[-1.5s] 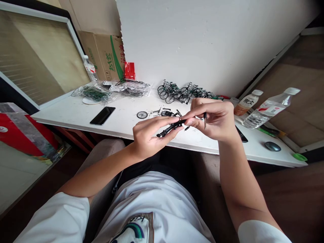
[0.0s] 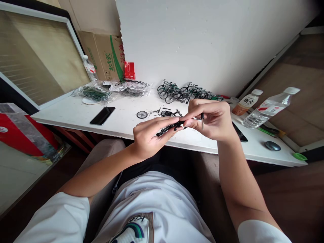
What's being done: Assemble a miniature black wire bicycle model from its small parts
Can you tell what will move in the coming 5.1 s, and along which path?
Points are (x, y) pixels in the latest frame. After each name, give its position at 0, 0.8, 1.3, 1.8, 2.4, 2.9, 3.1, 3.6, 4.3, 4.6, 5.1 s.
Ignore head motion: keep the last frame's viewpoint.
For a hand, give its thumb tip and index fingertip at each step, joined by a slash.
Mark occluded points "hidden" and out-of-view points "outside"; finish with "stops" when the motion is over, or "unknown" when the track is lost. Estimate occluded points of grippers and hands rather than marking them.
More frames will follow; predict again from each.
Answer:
small black screwdriver: (202, 121) (189, 96) (197, 99) (203, 100) (198, 103) (194, 103) (191, 103) (189, 102) (187, 105) (187, 102) (189, 107)
left hand: (179, 128)/(181, 120) (175, 122)/(178, 115) (176, 124)/(178, 115) (181, 123)/(178, 116) (180, 123)/(178, 116) (180, 122)/(178, 119) (179, 121)/(178, 120) (178, 115)/(177, 118) (181, 116)/(178, 120) (176, 112)/(173, 115) (177, 116)/(175, 117)
right hand: (188, 130)/(182, 122) (194, 99)/(187, 94) (198, 105)/(194, 97) (206, 101)/(201, 95) (200, 108)/(194, 99) (197, 107)/(189, 100) (194, 105)/(187, 100) (190, 105)/(185, 100) (185, 107)/(184, 97) (194, 100)/(186, 87) (186, 103)/(187, 103)

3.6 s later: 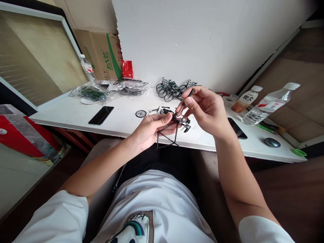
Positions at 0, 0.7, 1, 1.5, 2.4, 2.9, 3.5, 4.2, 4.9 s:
miniature black bicycle frame: (171, 128) (170, 128) (167, 126) (168, 128) (167, 126) (165, 124) (161, 111) (158, 113) (160, 114)
small black screwdriver: (187, 99) (185, 103) (184, 100) (187, 104) (183, 103) (179, 102) (180, 104) (178, 107) (177, 107)
left hand: (176, 113)/(175, 116) (178, 114)/(176, 118) (173, 110)/(172, 113) (175, 114)/(173, 115) (174, 112)/(170, 111) (171, 109)/(166, 106) (170, 113)/(161, 101) (168, 115)/(163, 107) (165, 117)/(162, 110)
right hand: (188, 103)/(183, 97) (182, 105)/(182, 95) (191, 97)/(183, 84) (184, 101)/(185, 100) (180, 97)/(179, 97) (185, 96)/(180, 89) (176, 106)/(180, 102) (177, 108)/(176, 108) (173, 108)/(174, 111)

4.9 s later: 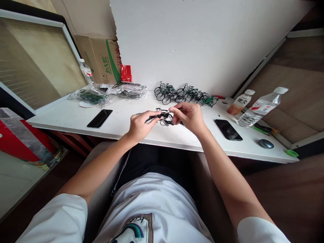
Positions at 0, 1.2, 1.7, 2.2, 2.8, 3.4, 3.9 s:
miniature black bicycle frame: (157, 117) (162, 122) (162, 122) (165, 127) (163, 124) stops
small black screwdriver: (174, 111) (171, 122) (171, 123) (176, 127) (174, 125) stops
left hand: (163, 120)/(160, 113) (160, 123)/(166, 122) (159, 122)/(165, 121) (163, 128)/(169, 130) (161, 123)/(165, 124) stops
right hand: (170, 111)/(171, 114) (171, 119)/(169, 129) (171, 126)/(170, 124) (177, 133)/(174, 124) (173, 124)/(168, 132) (172, 129)/(170, 135) (170, 128)/(168, 129)

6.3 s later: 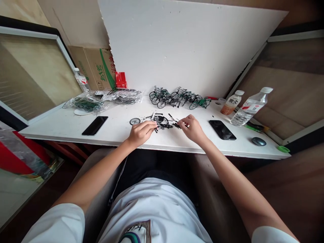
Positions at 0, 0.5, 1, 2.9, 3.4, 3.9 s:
small black screwdriver: (182, 124) (198, 124) (199, 126) stops
round dark gray case: (259, 141) (259, 141) (259, 141) (258, 134) (260, 134) hidden
right hand: (180, 122)/(178, 125) (198, 125)/(198, 124) (224, 119)/(226, 122) (247, 135)/(252, 136) (247, 134)/(254, 134) unknown

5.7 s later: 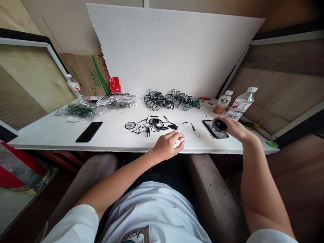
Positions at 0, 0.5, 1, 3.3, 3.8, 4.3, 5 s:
round dark gray case: (221, 125) (190, 129) (186, 129) (183, 134) (182, 133) (180, 135) (170, 146)
left hand: (184, 141)/(185, 139) (191, 131)/(190, 131) (187, 130)/(187, 126) unknown
right hand: (218, 116)/(212, 123) (190, 122)/(186, 126) (187, 122)/(186, 125) (182, 122)/(183, 129) (182, 123)/(183, 129) (180, 125)/(179, 131) (169, 143)/(170, 143)

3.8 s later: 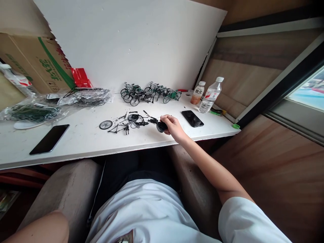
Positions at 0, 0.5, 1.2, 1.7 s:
round dark gray case: (162, 126) (159, 129) (150, 141) (170, 121)
right hand: (160, 116)/(163, 122) (158, 118)/(158, 124) (149, 139)/(151, 138) (168, 114)/(170, 119)

